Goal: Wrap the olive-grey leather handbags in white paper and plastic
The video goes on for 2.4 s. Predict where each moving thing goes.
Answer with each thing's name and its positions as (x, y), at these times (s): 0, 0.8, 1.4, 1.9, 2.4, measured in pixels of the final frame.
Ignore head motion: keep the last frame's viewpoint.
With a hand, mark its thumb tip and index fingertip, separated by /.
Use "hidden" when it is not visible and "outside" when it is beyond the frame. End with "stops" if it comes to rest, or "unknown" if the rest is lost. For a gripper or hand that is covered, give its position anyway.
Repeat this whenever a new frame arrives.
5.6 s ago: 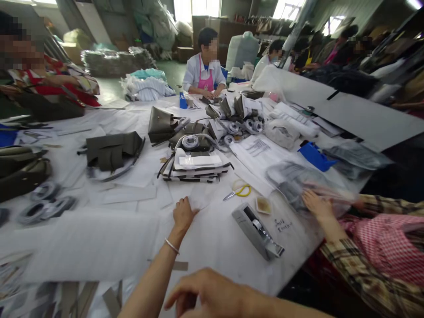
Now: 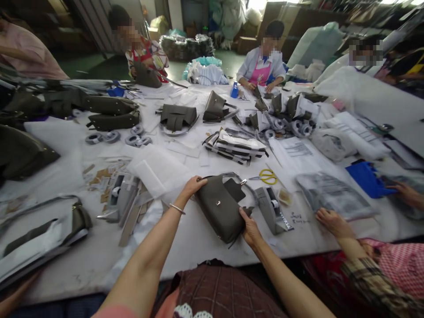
olive-grey leather handbag: (223, 208) (227, 221) (223, 217) stops
left hand: (206, 180)/(203, 179) (216, 236)/(222, 223) (215, 230)/(220, 216) (218, 241)/(220, 223) (171, 202)/(167, 202)
right hand: (241, 209)/(239, 207) (226, 244)/(224, 225) (233, 233)/(221, 219) (224, 228)/(223, 212) (219, 228)/(219, 212)

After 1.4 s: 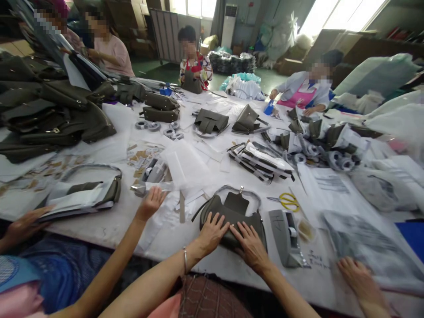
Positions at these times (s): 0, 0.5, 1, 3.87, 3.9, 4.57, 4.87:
olive-grey leather handbag: (233, 225) (231, 225) (233, 226) (225, 222) (225, 223) (230, 219) (232, 217)
thin white wrapping sheet: hidden hidden (189, 169) (255, 227) (255, 228) (244, 225) (243, 223)
left hand: (223, 234)/(230, 223) (222, 246)/(229, 230) (189, 193)/(185, 192) (230, 203)/(231, 189) (229, 202)/(231, 189) (232, 227)/(238, 224) (227, 229)/(236, 225)
right hand: (239, 244)/(231, 226) (231, 236)/(235, 220) (226, 235)/(229, 219) stops

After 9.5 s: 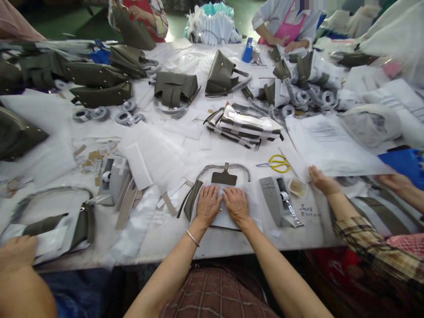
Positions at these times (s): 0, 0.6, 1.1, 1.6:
left hand: (220, 197)/(219, 187) (219, 196)/(217, 192) (220, 194)/(217, 192) (204, 193)/(210, 188)
right hand: (224, 193)/(224, 190) (223, 189)/(227, 193) (232, 185)/(234, 177) (225, 197)/(227, 202)

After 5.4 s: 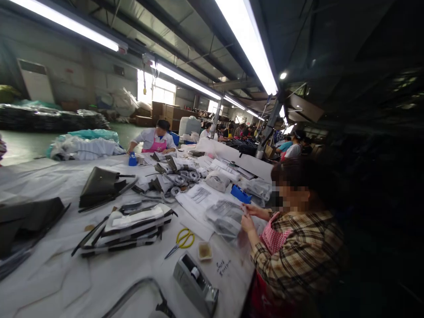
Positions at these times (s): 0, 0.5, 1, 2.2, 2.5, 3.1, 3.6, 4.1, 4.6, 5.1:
olive-grey leather handbag: hidden (135, 290) outside outside outside outside outside outside outside outside

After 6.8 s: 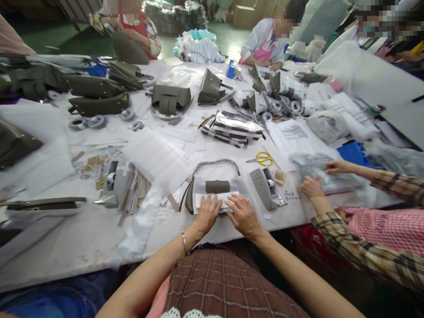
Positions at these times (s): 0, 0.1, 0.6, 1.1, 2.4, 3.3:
long white-wrapped strip: hidden hidden hidden hidden (152, 291) (208, 215)
left hand: (215, 209)/(222, 200) (215, 209)/(222, 200) (217, 212)/(222, 203) (219, 212)/(221, 208) (159, 298)/(156, 290) (190, 213)/(188, 217)
right hand: (229, 212)/(226, 203) (223, 215)/(221, 199) (229, 211)/(221, 199) (225, 214)/(220, 203) (225, 212)/(221, 200) (226, 215)/(219, 197)

